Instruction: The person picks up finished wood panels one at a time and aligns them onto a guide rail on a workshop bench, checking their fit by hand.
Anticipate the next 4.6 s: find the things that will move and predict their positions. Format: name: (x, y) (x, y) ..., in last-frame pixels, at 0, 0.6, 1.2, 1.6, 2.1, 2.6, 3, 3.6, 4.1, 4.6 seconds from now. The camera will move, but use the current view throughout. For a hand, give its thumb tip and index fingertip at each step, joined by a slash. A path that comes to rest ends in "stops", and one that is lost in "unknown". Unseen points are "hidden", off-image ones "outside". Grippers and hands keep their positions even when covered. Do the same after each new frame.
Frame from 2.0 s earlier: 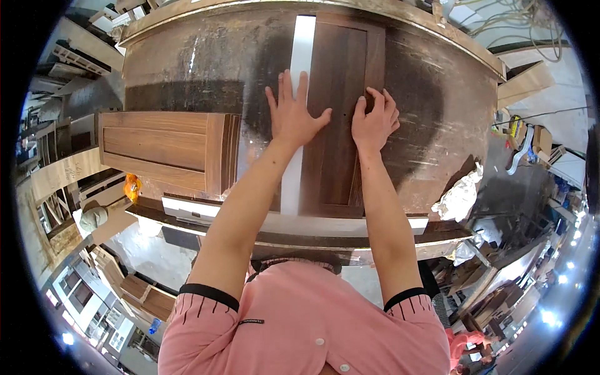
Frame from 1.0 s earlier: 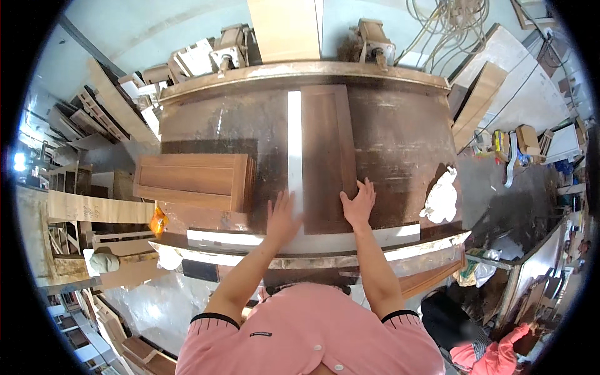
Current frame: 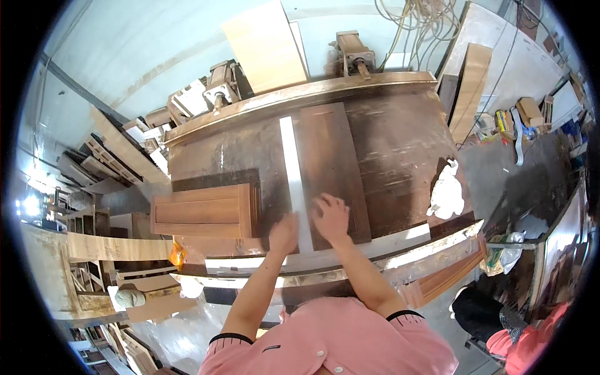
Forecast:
left hand: (297, 222)/(296, 214) (296, 230)/(298, 215) (310, 161)/(290, 146) (316, 169)/(294, 150) (317, 168)/(296, 150) (316, 169)/(295, 151) (314, 168)/(294, 149) (314, 168)/(293, 150) (314, 213)/(296, 194) (310, 205)/(314, 199)
right hand: (318, 212)/(319, 199) (344, 193)/(347, 180) (337, 156)/(345, 142) (337, 156)/(342, 144) (338, 153)/(342, 142) (338, 155)/(342, 144) (337, 153)/(342, 142) (337, 155)/(343, 142) (347, 207)/(363, 197) (371, 208)/(376, 192)

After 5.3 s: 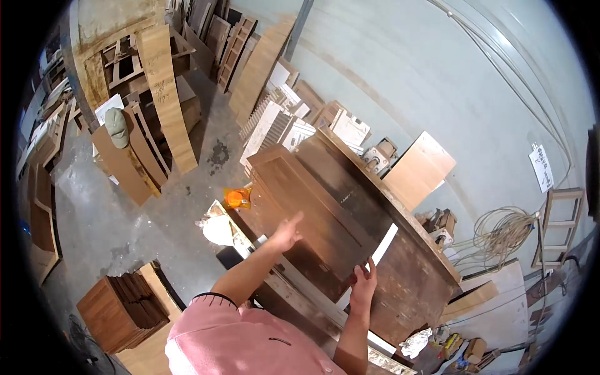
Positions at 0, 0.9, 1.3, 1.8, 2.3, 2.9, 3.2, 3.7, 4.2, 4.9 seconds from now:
dark brown wooden door panel: outside outside outside outside outside outside (395, 356) (381, 282) (376, 275) (376, 277)
left hand: (300, 214)/(299, 216) (308, 310)/(301, 316) (347, 321)/(352, 315) (342, 313)/(344, 306) (340, 309)/(344, 304) (344, 318)/(350, 308) (347, 317)/(353, 304) (335, 310)/(340, 295) (333, 314)/(340, 300) (381, 266)/(380, 246)
right hand: (358, 268)/(369, 257) (336, 347)/(338, 346) outside outside outside outside outside (377, 307)/(388, 303) (368, 306)/(378, 300) (391, 269)/(401, 266)

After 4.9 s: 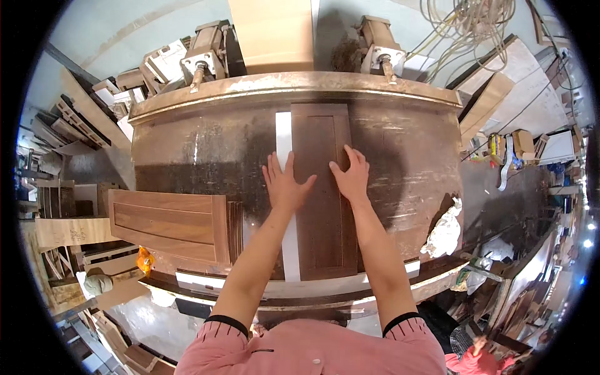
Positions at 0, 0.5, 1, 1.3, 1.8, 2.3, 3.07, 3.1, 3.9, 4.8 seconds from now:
dark brown wooden door panel: (322, 189) (323, 188) (321, 191) (324, 191) (321, 189) (319, 184) (323, 166) (316, 168) (236, 142) (344, 207)
left hand: (312, 177)/(289, 153) (310, 176)/(289, 152) (309, 178)/(290, 152) (309, 178)/(290, 152) (309, 176)/(289, 151) (303, 221)/(286, 195) (313, 205)/(304, 194) (307, 205)/(299, 193) (182, 294)/(177, 273) (301, 301)/(305, 300)
right hand: (333, 166)/(345, 148) (336, 163)/(343, 150) (335, 164)/(342, 152) (336, 162)/(342, 152) (336, 164)/(344, 151) (338, 228)/(358, 212) (319, 283)/(321, 272) (319, 286)/(321, 276) (276, 311)/(274, 303) (355, 261)/(368, 243)

